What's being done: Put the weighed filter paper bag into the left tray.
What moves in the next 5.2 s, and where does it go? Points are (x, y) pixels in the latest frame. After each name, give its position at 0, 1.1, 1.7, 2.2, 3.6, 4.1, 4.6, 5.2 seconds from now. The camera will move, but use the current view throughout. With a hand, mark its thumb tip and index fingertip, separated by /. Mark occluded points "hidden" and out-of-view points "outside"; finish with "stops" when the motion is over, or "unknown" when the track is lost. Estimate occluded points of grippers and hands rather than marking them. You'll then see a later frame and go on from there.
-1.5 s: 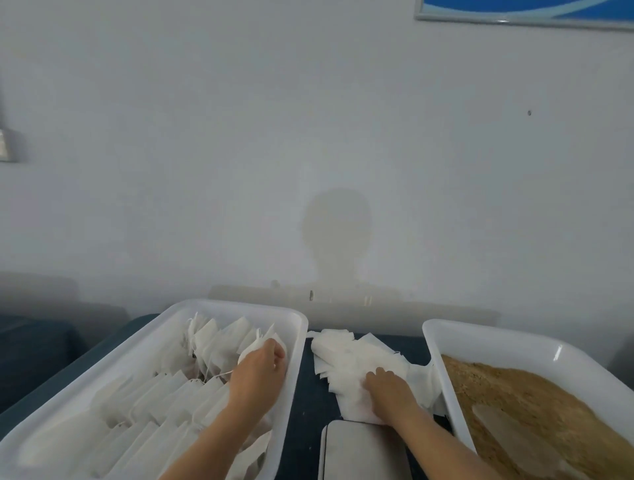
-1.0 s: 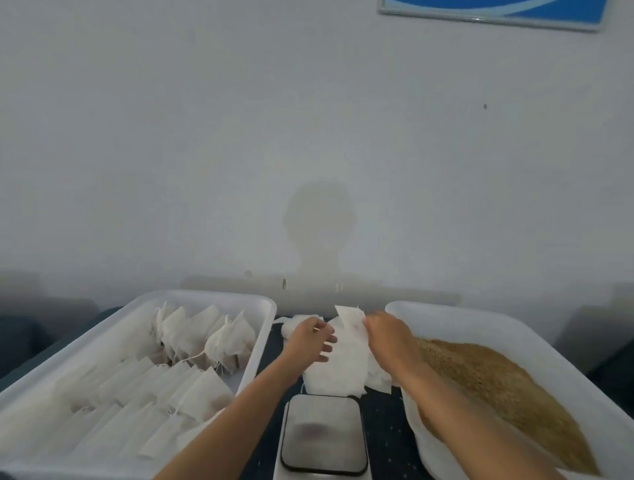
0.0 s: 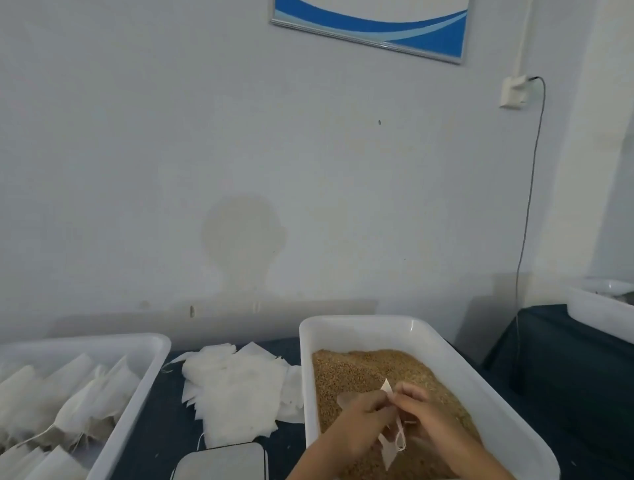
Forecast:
white filter paper bag: (390, 428) (387, 418) (357, 385) (363, 385) (367, 418) (367, 413) (338, 373) (339, 377)
clear plastic scoop: hidden hidden (395, 421) (417, 436) (419, 388) (417, 374) (429, 414) (388, 417)
left hand: (394, 405)/(401, 417) (372, 402)/(386, 410) (349, 385)/(359, 383) (347, 379)/(361, 383) (368, 395)/(369, 408) (354, 388)/(357, 398) (324, 361)/(331, 368) (328, 362)/(331, 369)
right hand: (383, 399)/(390, 412) (392, 409)/(388, 397) (414, 419)/(419, 425) (435, 419)/(432, 416) (443, 364)/(434, 352) (444, 343)/(430, 338) (458, 389)/(448, 390) (414, 419)/(410, 410)

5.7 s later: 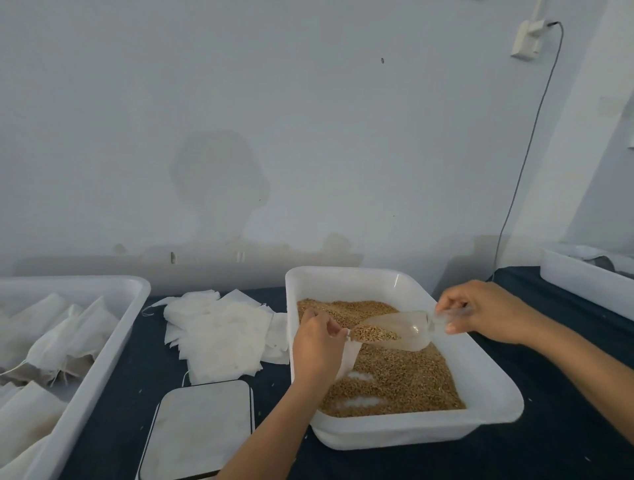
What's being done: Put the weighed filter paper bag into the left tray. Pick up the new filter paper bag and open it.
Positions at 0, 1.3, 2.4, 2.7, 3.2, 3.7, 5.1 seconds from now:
white filter paper bag: (348, 358) (355, 354) (349, 356) (358, 353) (352, 339) (282, 327) (204, 410)
clear plastic scoop: (404, 331) (400, 338) (403, 336) (391, 333) (373, 366) stops
left hand: (343, 326)/(339, 335) (330, 314)/(334, 325) (336, 321)/(336, 332) (354, 327)/(350, 335) (344, 302)/(341, 312) (275, 286)/(270, 298) (156, 377)/(149, 365)
right hand: (440, 333)/(433, 319) (425, 355)/(427, 350) (438, 353)/(432, 339) (413, 351)/(418, 342) (348, 383)/(347, 330) (290, 296)/(297, 318) (249, 359)/(236, 346)

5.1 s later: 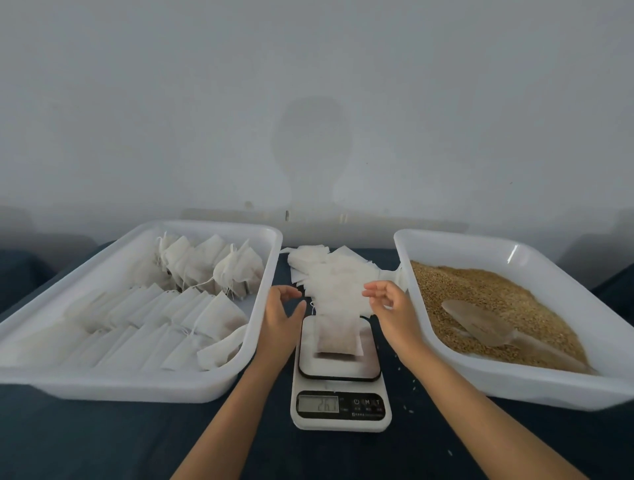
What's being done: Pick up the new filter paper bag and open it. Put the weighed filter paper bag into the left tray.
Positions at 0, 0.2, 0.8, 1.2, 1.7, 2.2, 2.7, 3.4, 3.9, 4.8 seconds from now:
white filter paper bag: (338, 334) (338, 334) (341, 333) (341, 307) (249, 259) (230, 311) (231, 314) (241, 308) (238, 313) (235, 310)
white filter paper bag: hidden hidden hidden hidden hidden hidden hidden (343, 283) (347, 284) (437, 273)
left hand: (303, 303)/(297, 293) (302, 304)/(299, 294) (345, 310)/(320, 291) (329, 286)/(328, 297) (230, 236)/(229, 243) (230, 311)/(221, 309) (225, 312)/(226, 302) (248, 308)/(245, 290) (245, 292)/(242, 287) (419, 271)/(416, 275)
right hand: (374, 301)/(364, 288) (375, 304)/(365, 292) (343, 310)/(350, 301) (337, 288)/(341, 281) (265, 245)/(266, 226) (243, 301)/(246, 307) (238, 315)/(243, 314) (318, 306)/(333, 283) (345, 275)/(339, 285) (461, 258)/(450, 259)

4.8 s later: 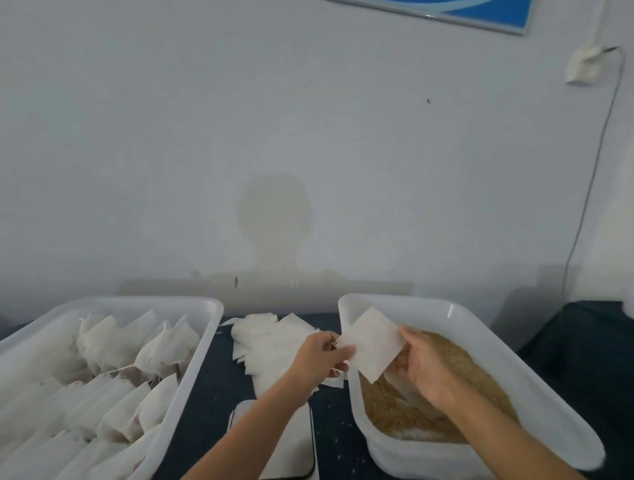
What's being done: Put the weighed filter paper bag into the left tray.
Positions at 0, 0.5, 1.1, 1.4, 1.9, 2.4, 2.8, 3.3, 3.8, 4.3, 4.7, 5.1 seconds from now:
white filter paper bag: (372, 343) (423, 380) (409, 383) (408, 382) (413, 381) (424, 375) (427, 379) (425, 389) (426, 384) (411, 410) (410, 436) hidden
clear plastic scoop: (411, 390) (411, 390) (411, 390) (411, 390) (411, 390) (411, 390) (411, 390) (411, 390) (411, 390) (439, 390) (417, 373) (423, 356)
left hand: (353, 344)/(351, 348) (417, 363)/(409, 351) (418, 351)/(414, 342) (415, 351)/(419, 342) (421, 350)/(416, 337) (432, 359)/(420, 356) (430, 371)/(423, 361) (410, 368)/(422, 371) (423, 363)/(423, 359) (394, 362)/(395, 351) (410, 386)/(400, 375) (403, 358)/(407, 355)
right hand: (393, 328)/(384, 329) (416, 357)/(429, 367) (413, 362)/(409, 368) (415, 366)/(413, 375) (418, 365)/(417, 364) (424, 355)/(414, 348) (417, 364)/(415, 350) (430, 373)/(428, 359) (458, 376)/(459, 368) (469, 392)/(476, 392) (423, 371)/(434, 373) (448, 372)/(456, 373)

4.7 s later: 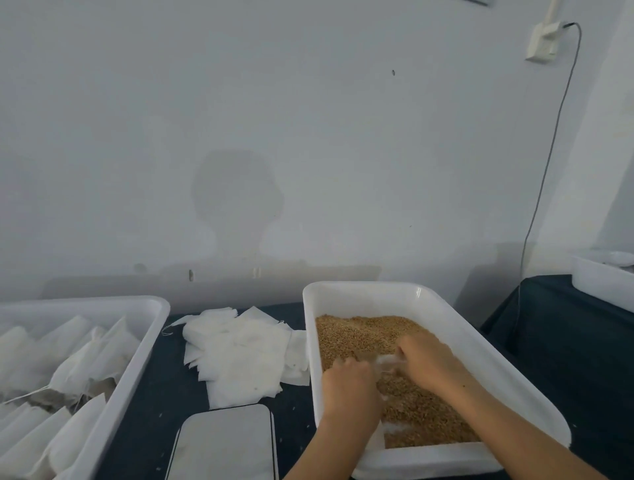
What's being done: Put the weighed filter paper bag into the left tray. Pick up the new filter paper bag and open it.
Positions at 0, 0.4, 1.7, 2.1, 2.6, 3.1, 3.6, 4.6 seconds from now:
white filter paper bag: (374, 433) hidden (358, 395) (359, 392) (356, 378) (353, 350) (258, 380) (229, 432)
clear plastic scoop: (381, 364) (388, 346) (423, 352) (427, 355) (403, 360) (388, 376) stops
left hand: (374, 381)/(363, 369) (366, 351)/(371, 347) (372, 375)/(372, 369) (361, 360)/(363, 363) (355, 346)/(357, 350) (342, 323)/(344, 328) (248, 365)/(233, 348) (195, 391)/(181, 379)
right hand: (388, 361)/(398, 363) (412, 361)/(420, 362) (464, 339)/(469, 330) (478, 355)/(485, 351) (429, 374)/(435, 369) (369, 354)/(359, 337) (256, 367)/(259, 362) (264, 375)/(255, 363)

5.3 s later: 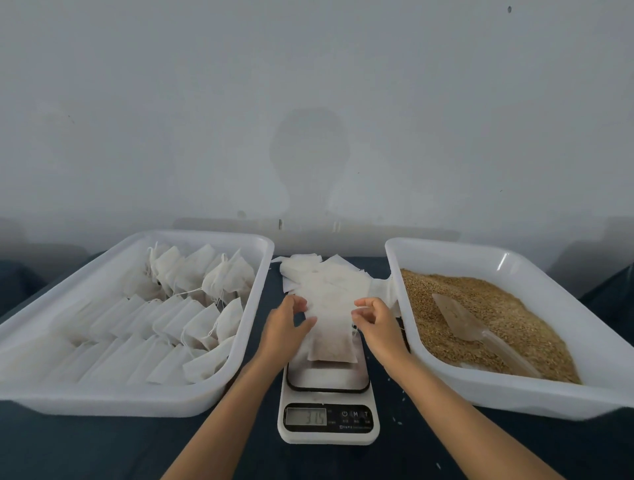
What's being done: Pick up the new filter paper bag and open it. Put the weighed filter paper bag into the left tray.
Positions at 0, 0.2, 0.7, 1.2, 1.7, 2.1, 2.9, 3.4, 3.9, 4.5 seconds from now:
white filter paper bag: (333, 340) (331, 337) (356, 297) (470, 303) (497, 315) (496, 313) (497, 316) (480, 331) (390, 295) (332, 333)
left hand: (312, 316)/(307, 303) (317, 310)/(324, 298) (366, 276)/(360, 280) (447, 274)/(443, 283) (460, 298)/(454, 307) (462, 304)/(455, 312) (462, 303)/(459, 309) (492, 305)/(491, 307) (386, 277)/(377, 281) (317, 314)/(313, 306)
right hand: (354, 312)/(353, 303) (344, 323)/(348, 312) (367, 293)/(371, 280) (468, 303)/(475, 296) (495, 305)/(501, 300) (493, 302)/(496, 296) (494, 305)/(497, 298) (465, 330)/(466, 309) (379, 279)/(381, 274) (342, 312)/(338, 305)

